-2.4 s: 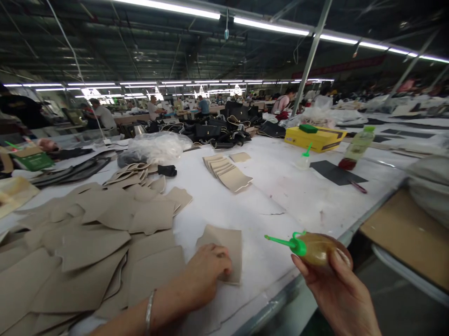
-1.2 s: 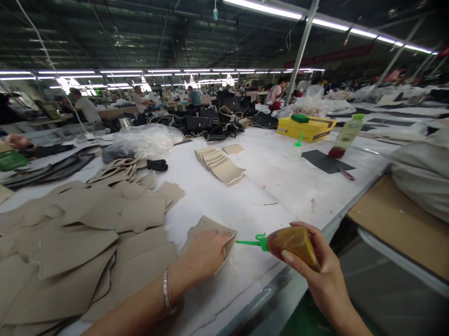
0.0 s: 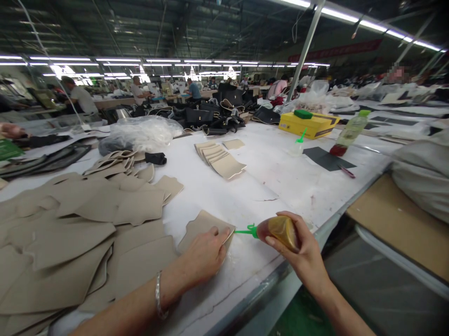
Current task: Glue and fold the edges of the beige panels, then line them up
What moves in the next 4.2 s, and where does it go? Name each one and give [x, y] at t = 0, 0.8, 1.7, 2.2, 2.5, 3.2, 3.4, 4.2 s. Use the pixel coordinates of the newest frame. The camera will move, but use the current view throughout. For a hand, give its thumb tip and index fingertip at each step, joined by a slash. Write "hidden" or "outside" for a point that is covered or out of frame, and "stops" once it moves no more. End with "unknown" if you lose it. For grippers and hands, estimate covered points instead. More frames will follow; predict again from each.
amber glue bottle with green nozzle: [276, 231] [272, 254] [276, 247] [279, 235] [277, 244] [279, 246] [276, 248] [287, 252]
right hand: [268, 236]/[278, 217] [264, 258]/[271, 235] [269, 251]/[278, 230] [272, 241]/[283, 223] [270, 248]/[280, 227] [272, 248]/[282, 229] [271, 252]/[280, 233] [290, 247]/[281, 236]

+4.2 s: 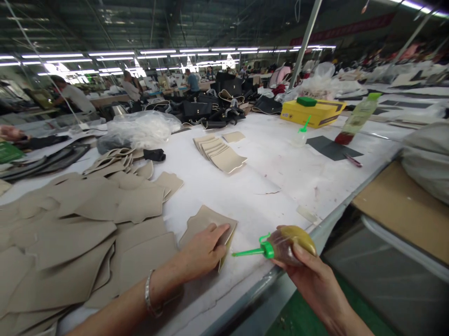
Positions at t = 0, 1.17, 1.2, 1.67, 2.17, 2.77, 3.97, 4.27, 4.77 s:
amber glue bottle with green nozzle: [289, 245] hidden hidden hidden [312, 214] [308, 218] [277, 239] stops
beige panel: [209, 233] [230, 160] stops
beige panel: [169, 184] [169, 184] [169, 184] [169, 184] [192, 193] [216, 237] [205, 230] stops
left hand: [222, 245]/[232, 230] [232, 158]/[235, 160] [233, 158]/[236, 160] [216, 177]/[210, 175] [197, 215]/[206, 202] [201, 257]/[218, 244] [217, 238]/[227, 235] stops

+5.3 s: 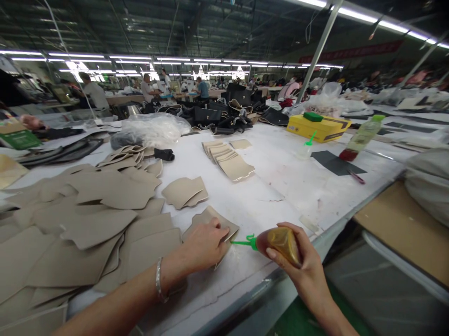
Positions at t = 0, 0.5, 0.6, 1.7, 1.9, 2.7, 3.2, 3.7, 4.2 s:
amber glue bottle with green nozzle: [277, 245] [270, 259] [272, 257] [276, 260] [272, 265] [283, 248] [284, 252] [275, 273] [275, 277]
right hand: [267, 249]/[278, 230] [263, 261]/[272, 240] [263, 263]/[273, 241] [265, 267]/[277, 244] [263, 271]/[273, 247] [272, 252]/[287, 231] [274, 255]/[289, 235] [268, 275]/[278, 254] [271, 279]/[276, 257]

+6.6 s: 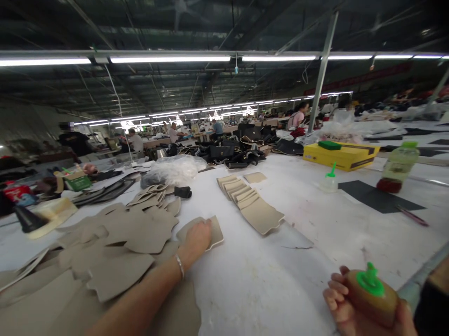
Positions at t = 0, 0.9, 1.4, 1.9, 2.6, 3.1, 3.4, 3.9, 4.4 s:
amber glue bottle with green nozzle: hidden [350, 301] [354, 311] [353, 331] outside [320, 329] [318, 324] [321, 321] outside
beige panel: [196, 233] [234, 316] [237, 334] [234, 296] [231, 291] [231, 291] [230, 292] stops
left hand: [207, 231]/[210, 224] [220, 309]/[230, 282] outside [248, 335]/[254, 314] [247, 308]/[254, 308] [248, 303]/[262, 297] stops

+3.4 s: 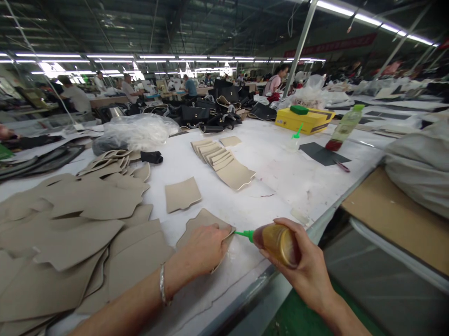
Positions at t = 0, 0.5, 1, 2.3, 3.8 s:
amber glue bottle with green nozzle: [275, 242] [277, 239] [271, 255] [267, 271] [281, 246]
right hand: [266, 247]/[276, 224] [268, 243]/[279, 222] [264, 255]/[272, 233] [263, 276]/[270, 246] [272, 250]/[284, 229]

